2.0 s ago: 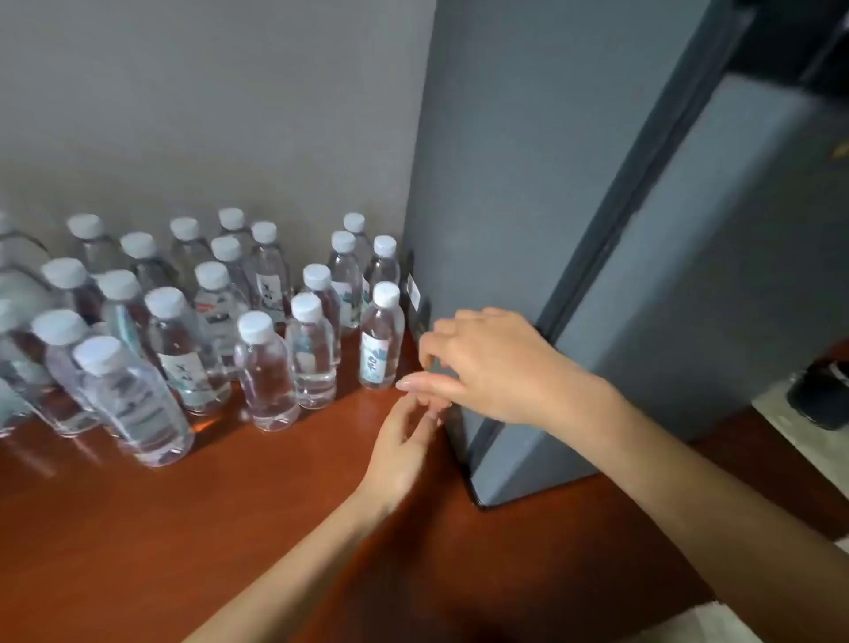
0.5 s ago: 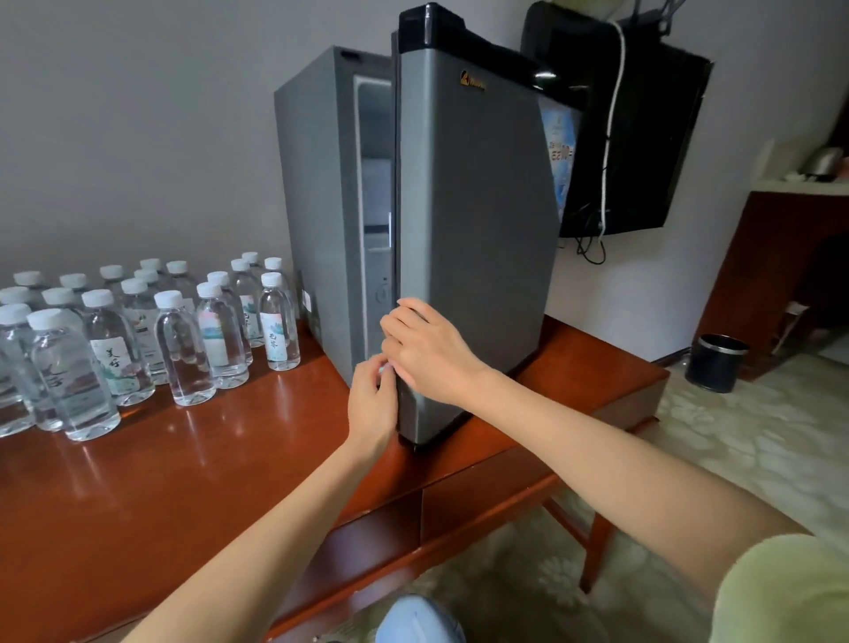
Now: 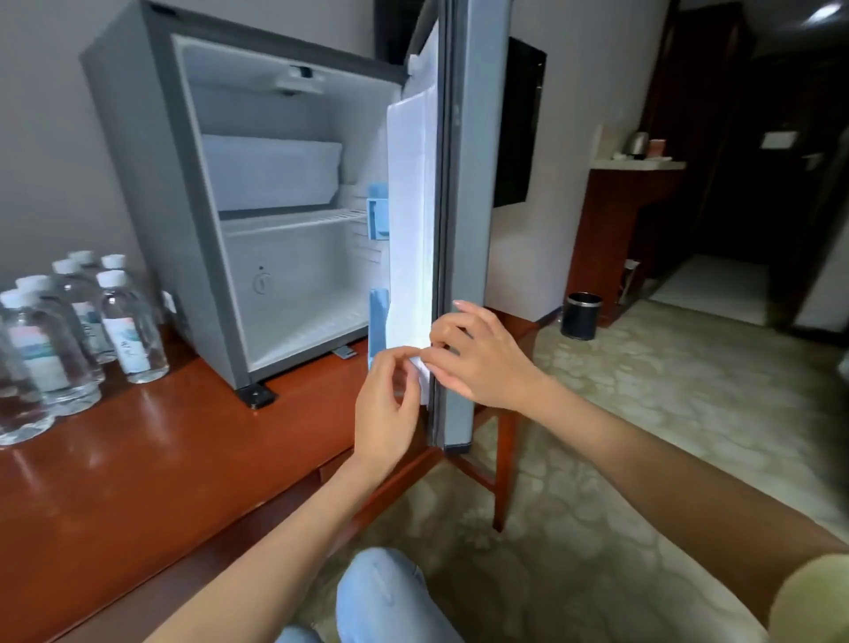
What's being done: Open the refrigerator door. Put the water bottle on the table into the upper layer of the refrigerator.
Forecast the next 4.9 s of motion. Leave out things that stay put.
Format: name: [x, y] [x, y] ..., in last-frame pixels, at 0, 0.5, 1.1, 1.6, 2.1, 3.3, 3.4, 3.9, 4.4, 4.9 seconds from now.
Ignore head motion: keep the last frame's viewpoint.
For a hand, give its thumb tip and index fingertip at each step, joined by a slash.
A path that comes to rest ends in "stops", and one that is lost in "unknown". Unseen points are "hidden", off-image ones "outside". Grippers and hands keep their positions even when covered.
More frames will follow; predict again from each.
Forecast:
gray mini refrigerator door: [444, 225] [493, 221] [521, 209] [526, 207] [486, 207] stops
clear water bottle with white cap: [131, 329] [131, 329] [131, 329] [131, 329] [131, 329] [131, 329] [134, 327] [134, 329] [140, 342] [147, 355]
left hand: [410, 369]/[419, 358] [480, 391]/[492, 356] [476, 375]/[494, 329] [491, 358]/[500, 313] [411, 373]/[406, 338] [80, 428]/[86, 399] [102, 411]/[105, 383] [116, 396]/[100, 366] [122, 388]/[98, 366] [156, 393]/[143, 369]
right hand: [433, 352]/[434, 349] [561, 337]/[557, 338] [510, 325]/[501, 314] [538, 313]/[522, 303] [463, 339]/[446, 335] [123, 370]/[164, 344] [120, 363]/[162, 339] [122, 346]/[150, 342] [133, 366]/[144, 352] [148, 374]/[144, 368]

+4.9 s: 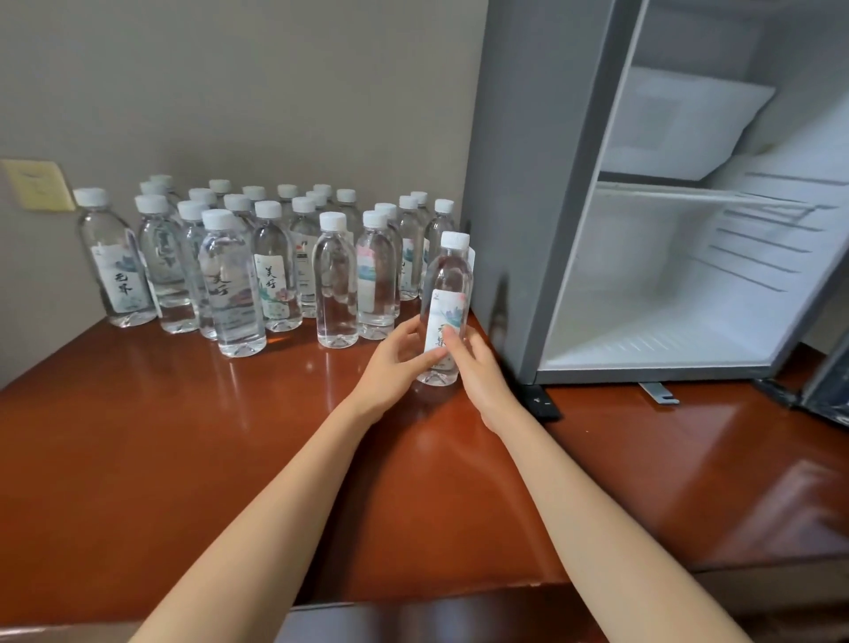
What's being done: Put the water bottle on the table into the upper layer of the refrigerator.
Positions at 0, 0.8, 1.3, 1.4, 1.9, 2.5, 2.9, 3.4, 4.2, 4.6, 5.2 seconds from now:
clear water bottle with white cap: [446, 310] [445, 319] [467, 347] [484, 363] [660, 399] [626, 351] [622, 351] [644, 320] [689, 70] [634, 83] [624, 89]
left hand: [442, 355]/[438, 324] [455, 362]/[431, 336] [471, 400]/[445, 354] [483, 417]/[463, 368] [638, 443]/[616, 390] [545, 352]/[511, 302] stops
right hand: [442, 331]/[438, 322] [447, 333]/[437, 328] [454, 375]/[453, 358] [470, 394]/[470, 375] [625, 424]/[626, 398] [595, 378]/[602, 358] [578, 383]/[615, 340] [587, 371]/[647, 318] [623, 150]/[696, 96] [588, 144]/[628, 131] [579, 146]/[611, 136]

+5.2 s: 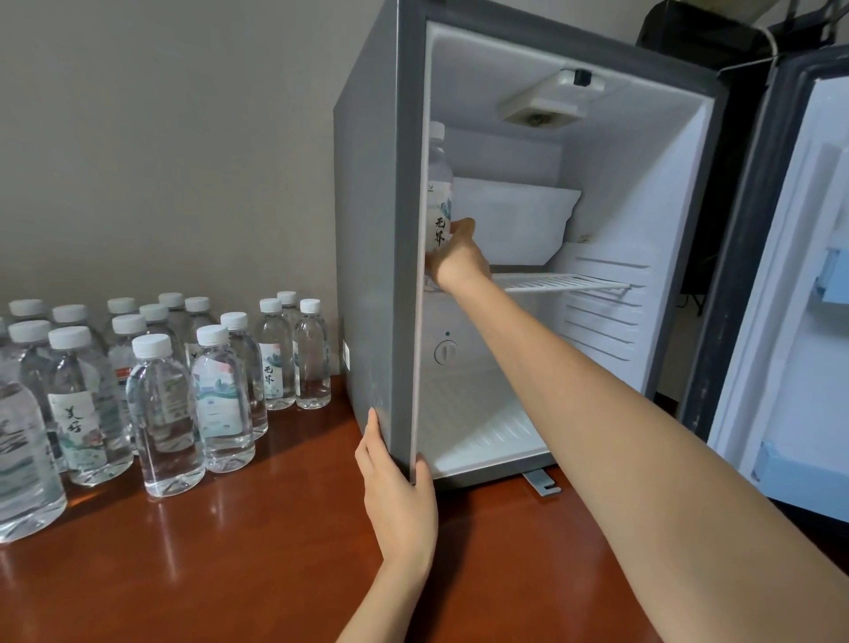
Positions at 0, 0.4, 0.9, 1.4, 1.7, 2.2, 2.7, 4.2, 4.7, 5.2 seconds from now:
clear water bottle with white cap: [23, 453] [23, 453] [23, 453] [23, 453] [4, 439] [30, 438] [97, 447] [138, 461] [287, 460] [414, 458]
left hand: [417, 457]/[372, 409] [418, 462]/[374, 417] [272, 530]/[247, 481] outside [38, 496]/outside [61, 482]/outside [103, 511]/[96, 470] [104, 480]/[118, 483] [155, 521]/[172, 541] [380, 496]/[363, 472]
right hand: [418, 248]/[448, 237] [439, 265]/[451, 257] [367, 405]/[370, 381] [113, 519]/[76, 522] [119, 511]/[89, 514] [112, 513]/[77, 518] [115, 482]/[129, 459] unknown

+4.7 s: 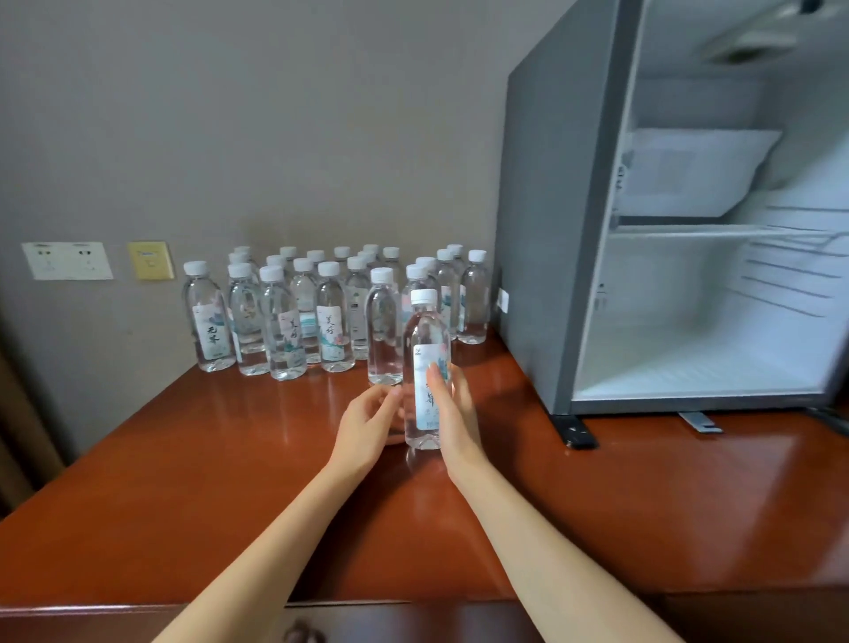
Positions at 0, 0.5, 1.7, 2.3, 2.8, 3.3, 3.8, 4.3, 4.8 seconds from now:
clear water bottle with white cap: [479, 364] [585, 379] [707, 307] [703, 139] [665, 154] [661, 151] stops
left hand: [400, 388]/[412, 402] [555, 400]/[538, 382] [579, 381]/[537, 332] [580, 380]/[537, 333] [580, 381]/[537, 333] [581, 381]/[538, 332] [580, 381]/[538, 331] [581, 382]/[537, 334] [557, 416]/[542, 369]

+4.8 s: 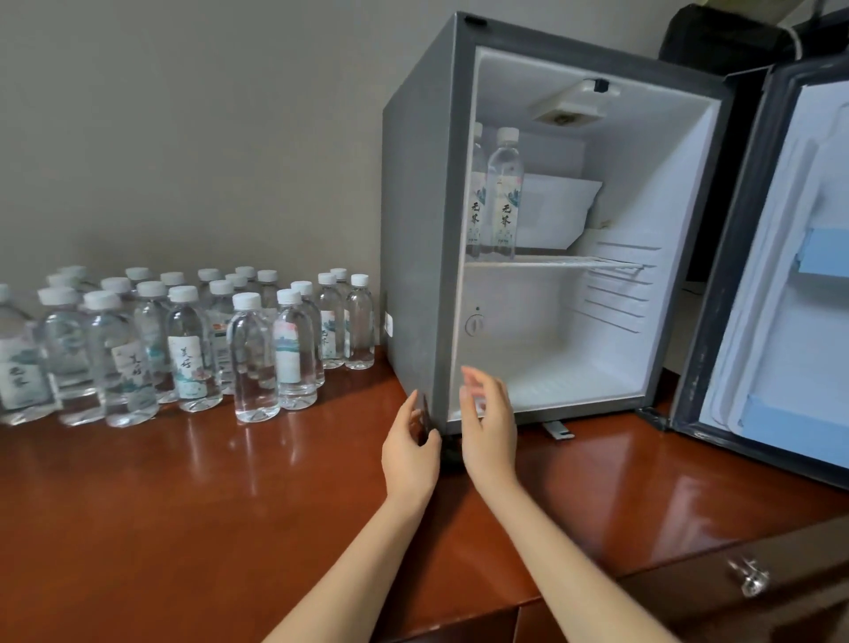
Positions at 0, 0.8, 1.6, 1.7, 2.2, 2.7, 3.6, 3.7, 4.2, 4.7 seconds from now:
clear water bottle with white cap: [17, 358] [17, 358] [17, 358] [17, 358] [9, 351] [24, 351] outside outside [80, 401] [141, 412]
left hand: [430, 438]/[416, 392] [112, 466]/[96, 428] [89, 448]/[70, 414] [63, 442]/[36, 413] [47, 403]/outside [43, 388]/outside [15, 413]/outside [17, 419]/outside [72, 455]/[41, 407] [129, 471]/[127, 441]
right hand: [463, 390]/[459, 370] [176, 435]/[163, 430] [126, 425]/[112, 432] [127, 425]/[113, 433] [121, 417]/[113, 426] [115, 422]/[102, 434] [117, 417]/[109, 433] [119, 414]/[115, 431] [120, 406]/[164, 383] [124, 416]/[129, 413]

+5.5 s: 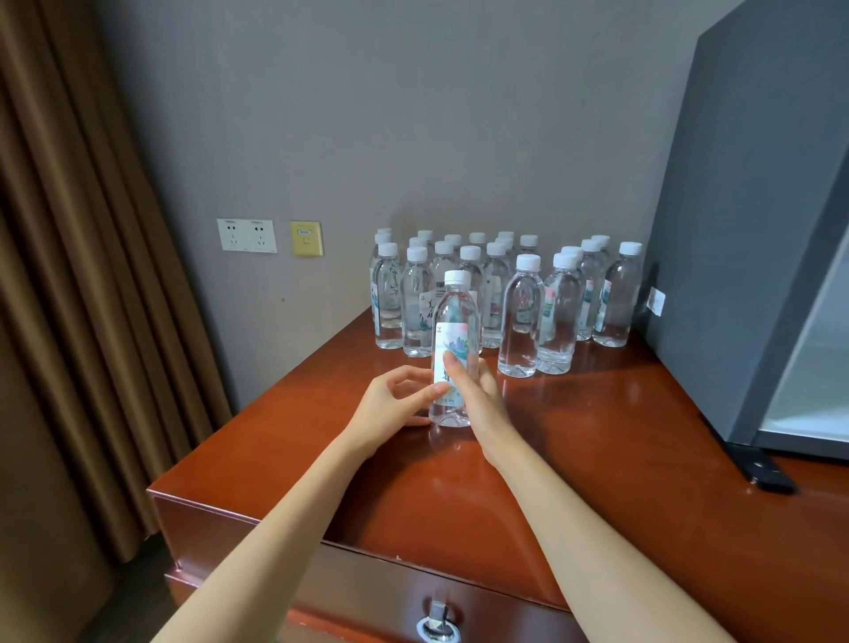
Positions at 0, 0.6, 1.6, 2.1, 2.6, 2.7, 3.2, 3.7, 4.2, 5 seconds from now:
clear water bottle with white cap: [455, 350] [515, 358] outside outside outside outside outside outside outside outside
left hand: [445, 383]/[440, 378] [480, 392]/[498, 390] [816, 443]/[734, 375] [774, 406]/[714, 369] [773, 412]/[714, 373] [774, 415]/[720, 368] [848, 438]/outside [815, 459]/[847, 436] [812, 457]/outside [827, 465]/outside
right hand: [442, 357]/[447, 353] [503, 362]/[500, 355] outside outside outside outside outside outside outside outside

